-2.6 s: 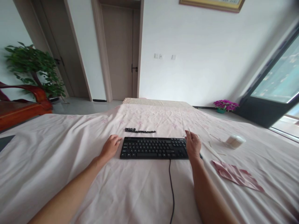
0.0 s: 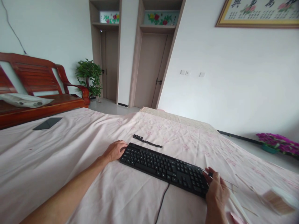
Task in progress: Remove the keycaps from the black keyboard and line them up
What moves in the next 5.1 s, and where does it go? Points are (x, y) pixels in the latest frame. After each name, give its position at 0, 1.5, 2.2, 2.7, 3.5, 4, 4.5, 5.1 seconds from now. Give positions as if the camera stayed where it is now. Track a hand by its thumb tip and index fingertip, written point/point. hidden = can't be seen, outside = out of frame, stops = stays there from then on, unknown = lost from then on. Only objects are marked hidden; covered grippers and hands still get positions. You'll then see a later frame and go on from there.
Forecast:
wire keycap puller: (208, 174) (193, 159) (137, 140) (133, 142) (135, 140) (135, 141) hidden hidden
black keycap: hidden hidden hidden hidden hidden (133, 142) (144, 138) (143, 139)
left hand: (125, 148)/(129, 148) (120, 142)/(125, 141) (134, 143)/(136, 143) (134, 148)/(135, 147) (132, 145)/(136, 138) (132, 143)/(134, 132) (130, 136)/(131, 132) (130, 137)/(132, 134)
right hand: (216, 172)/(209, 169) (194, 154)/(192, 153) (138, 135)/(136, 140) (134, 139)/(133, 143) (137, 139)/(134, 138) (134, 141)/(134, 142) (145, 136)/(146, 137) (145, 136)/(146, 139)

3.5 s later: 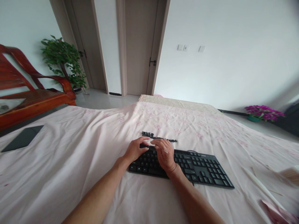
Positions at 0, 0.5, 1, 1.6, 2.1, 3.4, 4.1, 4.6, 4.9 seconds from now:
wire keycap puller: (152, 146) (150, 144) hidden hidden (162, 138) (157, 149) (156, 145) (158, 141) hidden
black keycap: hidden (147, 145) (155, 135) stops
black keycap: hidden hidden hidden hidden hidden hidden hidden (154, 145) (160, 135)
left hand: (147, 149)/(150, 139) (147, 147)/(146, 133) (141, 139)/(140, 132) (141, 139)/(142, 135) (143, 141)/(147, 140) (154, 154)/(153, 154) (152, 149)/(154, 139) (150, 147)/(151, 136) (149, 147)/(153, 143)
right hand: (156, 145)/(150, 144) (150, 144)/(149, 146) (157, 133)/(158, 134) (157, 134)/(157, 135) (159, 129)/(155, 131) (155, 145)/(154, 151) (160, 143)/(156, 143) (157, 142)/(157, 143) (162, 134)/(162, 135)

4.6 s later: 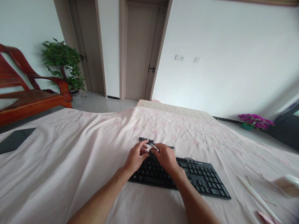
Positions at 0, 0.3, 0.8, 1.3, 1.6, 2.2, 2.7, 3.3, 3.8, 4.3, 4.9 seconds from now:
wire keycap puller: (155, 147) hidden hidden hidden hidden hidden hidden hidden hidden hidden (165, 147)
black keycap: (150, 152) (157, 141) (155, 143) stops
left hand: (147, 154)/(148, 142) (145, 154)/(150, 149) (146, 154)/(150, 152) (146, 154)/(150, 153) stops
right hand: (154, 148)/(153, 150) (159, 140)/(159, 141) (157, 140)/(157, 141) (154, 137)/(155, 138) (149, 138)/(151, 138) (151, 137)/(151, 138) (153, 141)/(153, 140) (154, 138)/(154, 139) (156, 141)/(155, 140) (156, 135)/(157, 139) (161, 147)/(160, 148)

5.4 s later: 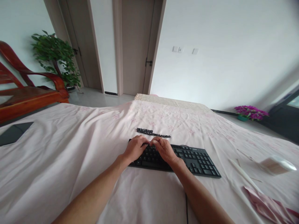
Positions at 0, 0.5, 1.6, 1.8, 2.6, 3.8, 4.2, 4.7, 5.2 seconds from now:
wire keycap puller: (154, 141) (155, 142) (149, 141) (150, 141) hidden (159, 139) (158, 140) (158, 142) (161, 146)
black keycap: hidden hidden hidden (150, 142) (154, 132) stops
left hand: (147, 145)/(150, 145) (151, 149)/(151, 148) (149, 144)/(149, 135) (148, 144)/(149, 135) (147, 143)/(152, 142) (148, 144)/(152, 143) (149, 145)/(153, 144) (150, 147)/(153, 147) (158, 149)/(157, 149)
right hand: (153, 141)/(151, 145) (155, 141)/(152, 147) (152, 142)/(150, 142) (153, 140)/(152, 142) (156, 130)/(156, 131) (158, 135)/(154, 136) (156, 140)/(155, 146) (157, 140)/(155, 147) (163, 141)/(158, 148)

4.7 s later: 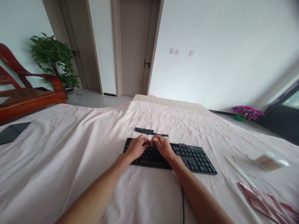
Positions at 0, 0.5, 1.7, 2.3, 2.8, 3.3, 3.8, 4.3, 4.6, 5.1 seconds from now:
wire keycap puller: (155, 139) (158, 143) (154, 139) hidden hidden hidden (163, 129) (163, 134) (159, 138) (159, 139)
black keycap: hidden hidden (152, 142) (157, 130) stops
left hand: (148, 145)/(151, 145) (155, 147)/(154, 147) (151, 141)/(149, 130) (150, 142)/(153, 136) (149, 142)/(153, 137) (149, 142)/(153, 138) (149, 142)/(153, 139) (152, 146)/(156, 143) (153, 146)/(155, 144) (156, 147)/(156, 147)
right hand: (154, 138)/(152, 145) (159, 138)/(155, 145) (153, 139)/(153, 141) (159, 128)/(159, 129) (157, 130)/(157, 130) (156, 128)/(157, 130) (159, 123)/(160, 133) (159, 133)/(157, 139) (157, 136)/(155, 143) (159, 136)/(154, 143)

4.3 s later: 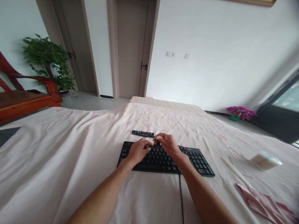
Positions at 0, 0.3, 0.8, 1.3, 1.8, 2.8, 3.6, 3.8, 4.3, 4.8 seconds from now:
wire keycap puller: (160, 137) (156, 142) (157, 142) (158, 147) (155, 145) hidden hidden hidden (161, 134) (164, 137)
left hand: (149, 149)/(153, 146) (150, 150)/(153, 147) (153, 150)/(153, 150) (157, 150)/(154, 151) (153, 149)/(155, 143) (148, 143)/(151, 138) (149, 144)/(152, 139) (149, 143)/(153, 139) (149, 145)/(153, 141) (150, 148)/(155, 145)
right hand: (157, 136)/(154, 142) (154, 139)/(152, 146) (156, 139)/(151, 146) (159, 142)/(155, 149) (158, 142)/(153, 141) (159, 132)/(158, 133) (157, 132)/(157, 133) (158, 128)/(158, 132) (159, 132)/(158, 132) (161, 139)/(158, 146)

